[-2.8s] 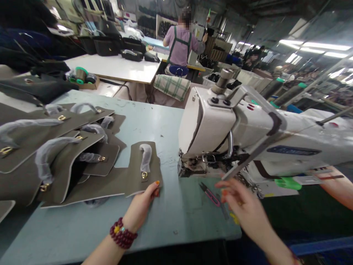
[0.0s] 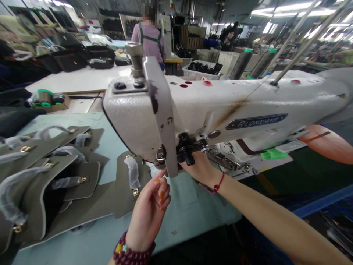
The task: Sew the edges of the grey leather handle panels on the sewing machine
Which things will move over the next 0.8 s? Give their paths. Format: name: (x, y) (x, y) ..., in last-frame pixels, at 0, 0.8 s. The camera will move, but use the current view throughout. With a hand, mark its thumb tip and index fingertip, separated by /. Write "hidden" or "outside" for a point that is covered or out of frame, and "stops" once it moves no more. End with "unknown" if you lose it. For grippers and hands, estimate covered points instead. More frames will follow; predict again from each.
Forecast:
left hand: (161, 179)/(167, 170) (160, 202)/(165, 194)

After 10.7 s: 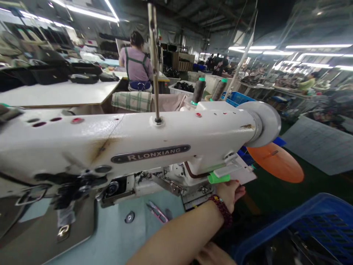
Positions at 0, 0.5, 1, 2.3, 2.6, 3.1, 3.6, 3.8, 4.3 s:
pink thread snips: (158, 213) (206, 191) (242, 175) (158, 213) (160, 208) stops
silver metal bobbin case: hidden hidden hidden hidden outside outside outside outside (132, 222)

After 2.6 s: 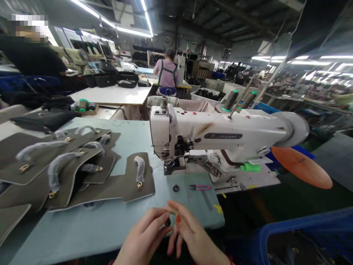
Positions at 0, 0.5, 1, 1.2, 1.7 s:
silver metal bobbin case: (167, 221) (152, 227) (159, 226) (165, 228) (180, 192)
left hand: (164, 229)/(171, 218) (151, 232)/(152, 224) unknown
right hand: (179, 213)/(169, 201) (160, 240)/(156, 225) (164, 238)/(157, 222) (168, 233)/(161, 221) (180, 197)/(179, 191)

